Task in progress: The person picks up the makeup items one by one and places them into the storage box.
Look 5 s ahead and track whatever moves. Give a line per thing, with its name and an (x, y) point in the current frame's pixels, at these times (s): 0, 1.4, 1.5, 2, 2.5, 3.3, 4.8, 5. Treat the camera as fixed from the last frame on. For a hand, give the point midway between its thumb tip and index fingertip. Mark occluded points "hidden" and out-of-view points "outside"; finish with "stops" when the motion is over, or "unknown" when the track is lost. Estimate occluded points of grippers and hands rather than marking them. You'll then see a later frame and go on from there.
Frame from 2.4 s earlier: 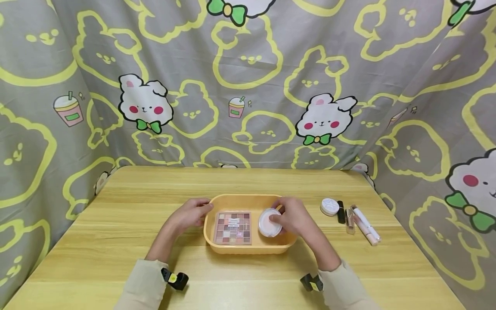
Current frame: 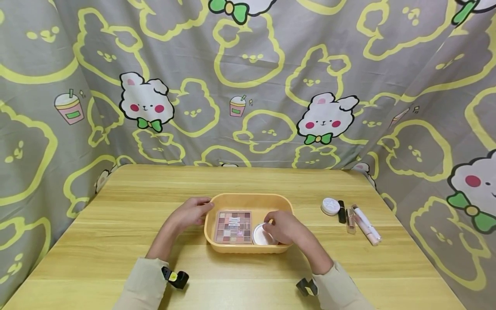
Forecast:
right hand: (264, 227) (263, 227) (263, 227) (263, 227) (262, 228) (263, 219) (288, 194) (293, 193)

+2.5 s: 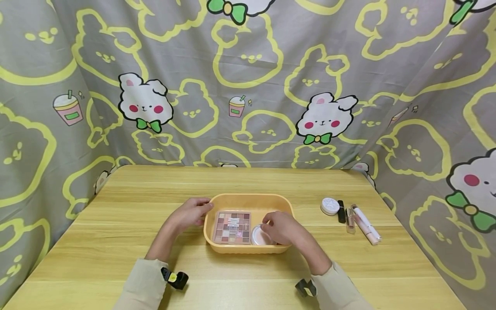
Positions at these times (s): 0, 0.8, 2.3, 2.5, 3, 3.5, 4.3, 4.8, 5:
right hand: (262, 228) (262, 219) (287, 194) (292, 193) (304, 190) (318, 190) (326, 198) (328, 202) (328, 202)

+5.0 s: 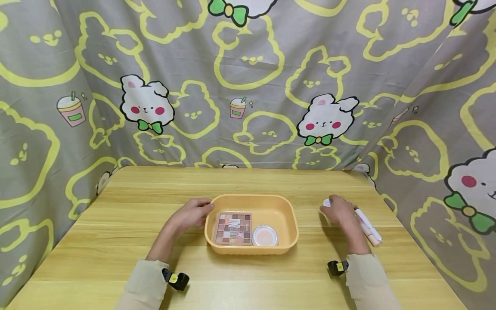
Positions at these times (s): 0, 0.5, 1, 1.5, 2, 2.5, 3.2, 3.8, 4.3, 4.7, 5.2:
small white round cosmetic jar: (329, 205) (328, 206) (326, 208) (325, 209) (325, 209) (325, 209) (322, 204) (318, 196) (310, 193) (303, 193) (291, 195)
right hand: (329, 204) (328, 205) (328, 208) (326, 209) (325, 210) (325, 210) (323, 204) (317, 194) (310, 191) (302, 190) (289, 195)

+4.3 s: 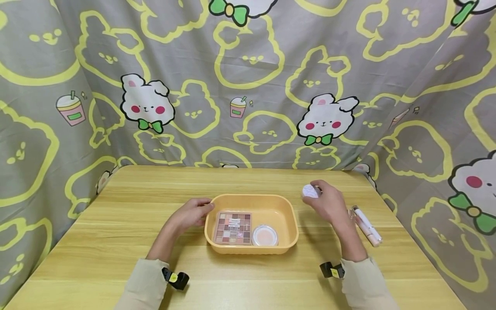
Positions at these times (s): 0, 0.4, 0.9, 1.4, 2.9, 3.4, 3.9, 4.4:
small white round cosmetic jar: (311, 193) (303, 192) (291, 195) (278, 201) (268, 213) stops
right hand: (310, 190) (302, 190) (289, 194) (275, 201) (265, 215) stops

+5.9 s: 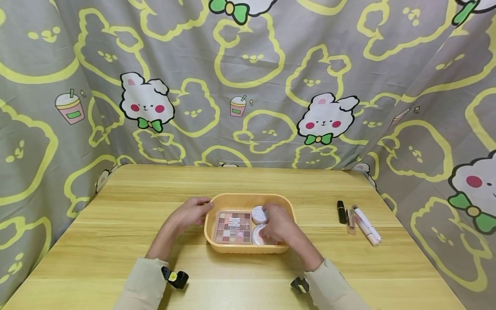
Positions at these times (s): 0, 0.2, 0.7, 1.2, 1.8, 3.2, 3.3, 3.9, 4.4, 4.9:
right hand: (262, 224) (262, 224) (262, 224) (263, 223) (265, 213) (293, 192) (297, 191) (312, 188) (324, 190) (332, 195)

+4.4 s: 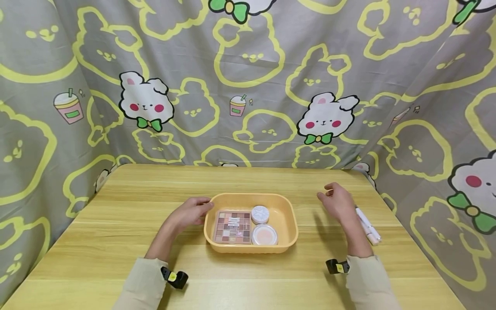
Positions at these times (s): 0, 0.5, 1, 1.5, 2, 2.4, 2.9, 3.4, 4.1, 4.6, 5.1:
right hand: (324, 190) (332, 195) (338, 198) (340, 201) (341, 203) (341, 204) (340, 205) (340, 206) (338, 208) stops

